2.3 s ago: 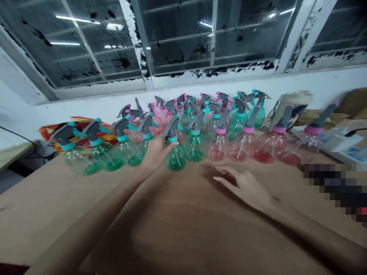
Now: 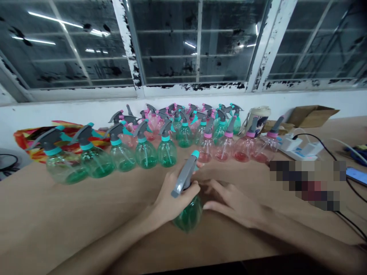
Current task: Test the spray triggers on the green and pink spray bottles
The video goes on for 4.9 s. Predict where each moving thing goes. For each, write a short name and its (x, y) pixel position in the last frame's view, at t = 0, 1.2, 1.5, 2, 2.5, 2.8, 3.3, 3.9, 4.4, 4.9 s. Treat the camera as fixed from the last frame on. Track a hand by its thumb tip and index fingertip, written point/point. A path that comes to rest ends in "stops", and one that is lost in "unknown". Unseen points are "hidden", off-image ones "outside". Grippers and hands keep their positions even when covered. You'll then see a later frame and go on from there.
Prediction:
green spray bottle: (188, 200) (189, 175) stops
left hand: (196, 182)/(201, 167) (196, 165)/(198, 161) (196, 165)/(200, 161) (197, 164)/(199, 164) (198, 166)/(200, 163) (198, 166)/(201, 165) (198, 163)/(199, 162) stops
right hand: (203, 206)/(203, 189) (209, 185)/(205, 170) stops

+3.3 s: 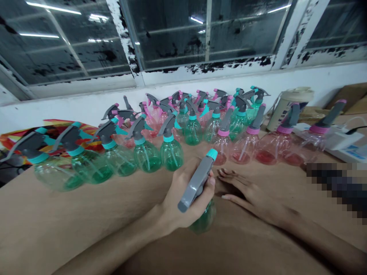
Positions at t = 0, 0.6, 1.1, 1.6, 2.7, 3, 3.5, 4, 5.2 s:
green spray bottle: (200, 201) (201, 200) (201, 200) (202, 199) (201, 201) (202, 199) (201, 200) (202, 202) (195, 149)
left hand: (214, 180)/(216, 179) (213, 182)/(217, 173) (213, 181)/(218, 173) (215, 179)/(218, 176) (213, 176)/(215, 179) (216, 178)/(218, 171) (217, 178)/(214, 172) (222, 182)/(209, 159) (178, 193)/(179, 185)

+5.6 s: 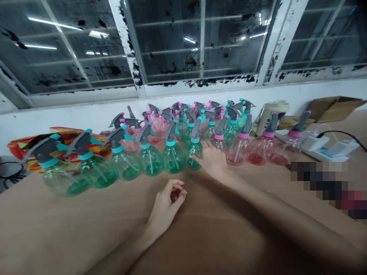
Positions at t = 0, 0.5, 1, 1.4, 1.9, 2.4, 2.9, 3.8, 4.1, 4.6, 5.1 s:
pink spray bottle: (218, 142) (218, 142) (217, 147) (220, 161) (198, 184) (167, 205) (177, 196) (188, 178) (188, 179) (188, 179) hidden
left hand: (183, 191)/(183, 186) (182, 191)/(183, 187) (183, 192)/(184, 187) (184, 192)/(184, 188) (182, 193)/(180, 175) (184, 187)/(178, 160) (186, 175)/(194, 160) (196, 165)/(199, 168) (192, 170)/(192, 173) (192, 169)/(196, 170) unknown
right hand: (192, 155)/(200, 142) (218, 150)/(220, 143) (213, 146)/(224, 141) (217, 162)/(228, 156) (193, 194)/(208, 183) (160, 226)/(175, 189) (207, 203)/(205, 180) (210, 191)/(205, 176) stops

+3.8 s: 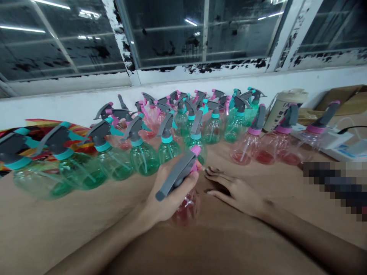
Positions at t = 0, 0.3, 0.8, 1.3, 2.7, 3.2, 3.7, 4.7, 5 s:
left hand: (195, 171)/(199, 174) (191, 176)/(190, 180) (190, 175)/(196, 176) unknown

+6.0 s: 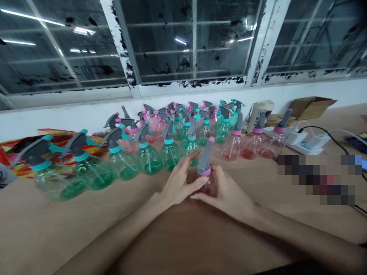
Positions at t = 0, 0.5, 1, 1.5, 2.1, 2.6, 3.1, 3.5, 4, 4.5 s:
pink spray bottle: (204, 178) (220, 152) (213, 144) stops
pink spray bottle: (233, 142) (233, 142) (233, 142) (233, 142) (232, 142) (226, 171) (192, 189) (190, 188) (192, 186) (193, 185)
left hand: (206, 178)/(202, 154) (197, 180)/(200, 178) (197, 180)/(200, 179) (195, 178)/(199, 177) (194, 176)/(197, 177) (208, 182)/(205, 165) (201, 166)/(202, 151) (196, 170)/(201, 167) (196, 171)/(200, 170) (198, 171)/(205, 166)
right hand: (197, 195)/(203, 174) (214, 161)/(220, 145) (209, 151)/(217, 139) (216, 149)/(222, 135) (231, 141)/(239, 136) (222, 178)/(233, 166) (185, 216)/(190, 177) (211, 193)/(206, 177) (211, 193)/(204, 175) (212, 193)/(205, 174)

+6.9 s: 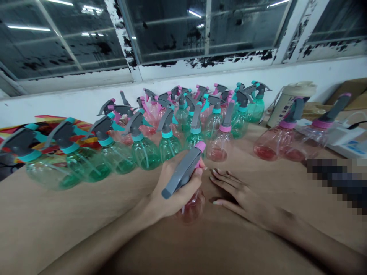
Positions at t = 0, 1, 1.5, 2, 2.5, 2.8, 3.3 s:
pink spray bottle: hidden (188, 192) (189, 194) (188, 196) (221, 189) (264, 166) (254, 142)
right hand: (218, 203)/(211, 177) (218, 203)/(211, 177) (218, 204)/(210, 176) (190, 233)/(196, 177) (207, 209)/(220, 176) (258, 181)/(268, 161) (250, 148)/(259, 133)

